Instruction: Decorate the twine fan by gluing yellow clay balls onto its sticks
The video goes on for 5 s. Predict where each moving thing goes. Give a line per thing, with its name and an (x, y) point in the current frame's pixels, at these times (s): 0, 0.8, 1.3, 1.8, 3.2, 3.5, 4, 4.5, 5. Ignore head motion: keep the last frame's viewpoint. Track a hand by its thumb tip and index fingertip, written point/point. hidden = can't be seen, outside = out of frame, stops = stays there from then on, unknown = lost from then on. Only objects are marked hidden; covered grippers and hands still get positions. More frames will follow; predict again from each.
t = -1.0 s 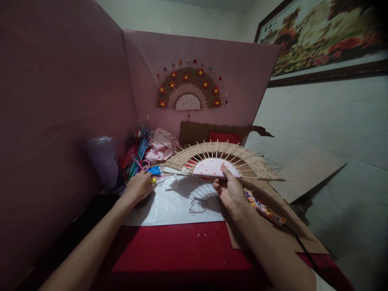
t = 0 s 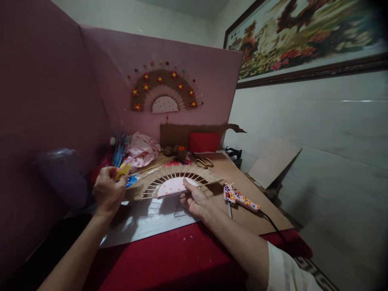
twine fan with pink dotted center: (176, 179) (173, 180) (173, 180) (173, 180) (170, 182) stops
plastic packet of yellow clay: (123, 171) (130, 176) (131, 177) (132, 177) (104, 173) (105, 174) (147, 177) (175, 183) (171, 186)
floral hot glue gun: (239, 198) (239, 198) (238, 193) (239, 186) (241, 190) stops
bent pink pipe cleaner: (122, 167) (128, 171) (130, 171) (131, 170) (96, 168) (97, 166) (131, 176) (124, 177) (123, 174)
left hand: (123, 174)/(117, 169) (130, 181)/(124, 171) (132, 180)/(126, 172) (132, 181)/(125, 172) (105, 178)/(95, 172) (107, 178)/(97, 173) (142, 187)/(145, 180) (137, 182)/(141, 175) (132, 143)/(120, 136)
right hand: (182, 180)/(184, 184) (216, 189)/(210, 188) (242, 195)/(241, 193) (241, 189)/(241, 185) (172, 194)/(167, 184) (170, 199)/(163, 190) (173, 179)/(163, 188) (179, 182)/(181, 179) (178, 184)/(180, 182)

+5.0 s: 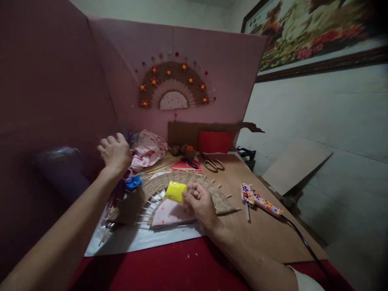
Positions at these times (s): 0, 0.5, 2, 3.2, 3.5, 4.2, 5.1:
plastic packet of yellow clay: (176, 192) (175, 202) (171, 199) (181, 189) (181, 188) (178, 187) (172, 191)
left hand: (136, 142)/(124, 133) (184, 200)/(182, 194) (176, 207)/(181, 200) (183, 198)/(179, 209) (182, 198)/(179, 208) (181, 197)/(179, 207) (186, 202)/(181, 215)
right hand: (183, 191)/(186, 187) (190, 186)/(187, 194) (179, 203)/(178, 205) (189, 202)/(184, 203) (189, 201)/(184, 202) (184, 199)/(182, 202) (187, 196)/(177, 193)

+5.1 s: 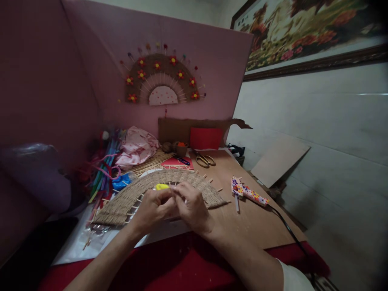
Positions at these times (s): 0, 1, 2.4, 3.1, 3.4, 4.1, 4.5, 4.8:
left hand: (176, 198)/(171, 211) (167, 179)/(165, 184) (168, 181)/(164, 188) (168, 181)/(162, 186) (177, 189)/(168, 189) (167, 181)/(163, 189) (168, 185)/(161, 190) (168, 183)/(165, 173)
right hand: (177, 193)/(167, 189) (176, 188)/(173, 191) (169, 203)/(173, 196) (175, 188)/(175, 188) (179, 186)/(178, 187) (175, 194)/(169, 187) (174, 203)/(166, 196) (174, 192)/(173, 190)

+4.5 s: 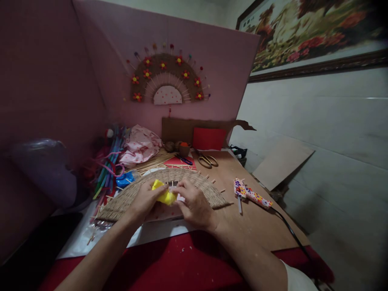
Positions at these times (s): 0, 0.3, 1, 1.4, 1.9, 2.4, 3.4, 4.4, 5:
plastic packet of yellow clay: (164, 192) (169, 188) (167, 188) (166, 189) (168, 195) (170, 194) (164, 191) (157, 187) (159, 187)
left hand: (172, 184)/(165, 188) (172, 182)/(169, 172) (172, 182)/(170, 182) (171, 182)/(167, 182) (171, 193)/(168, 190) (174, 185)/(167, 185) (172, 183)/(164, 184) (165, 180)/(158, 179) (168, 181)/(161, 181)
right hand: (177, 201)/(169, 194) (178, 190)/(177, 189) (179, 189)/(180, 188) (179, 191)/(174, 186) (177, 202)/(170, 196) (177, 200)/(177, 198) (178, 197)/(175, 193) (207, 165)/(207, 169) (190, 179)/(192, 175)

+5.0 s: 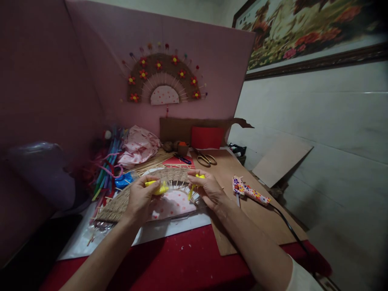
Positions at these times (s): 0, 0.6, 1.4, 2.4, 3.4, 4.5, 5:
plastic packet of yellow clay: (157, 188) (172, 216) (161, 187) (165, 198) (169, 197) (168, 205) (170, 202)
small lump of yellow clay: (199, 177) (184, 192) (192, 189) (188, 193) (195, 186) (192, 191) (195, 191)
left hand: (166, 180)/(159, 181) (184, 195)/(183, 201) (167, 181)/(164, 178) (171, 184)/(169, 184) (175, 185)/(171, 185) (175, 187)/(172, 191) (60, 220)/(51, 221)
right hand: (188, 178)/(190, 174) (182, 182)/(178, 187) (175, 190)/(175, 186) (173, 196)/(169, 192) (178, 184)/(181, 187) (177, 189)/(180, 195) (180, 186)/(183, 192)

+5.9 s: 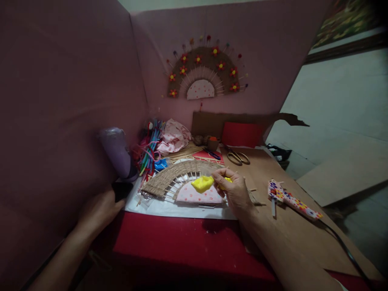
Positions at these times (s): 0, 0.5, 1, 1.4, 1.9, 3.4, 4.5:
plastic packet of yellow clay: (202, 184) (201, 186) (206, 187) (201, 193) (200, 192) (203, 189) (204, 188)
left hand: (126, 196)/(117, 200) (173, 210)/(175, 196) (206, 173)/(205, 175) (203, 178)/(200, 181) (202, 178)/(197, 181) (136, 189)/(138, 181) (210, 174)/(206, 177)
right hand: (213, 173)/(215, 177) (210, 175)/(213, 181) (212, 175)/(215, 181) (206, 179)/(210, 184) (206, 178)/(207, 182) (211, 174)/(213, 179) (209, 174)/(212, 180)

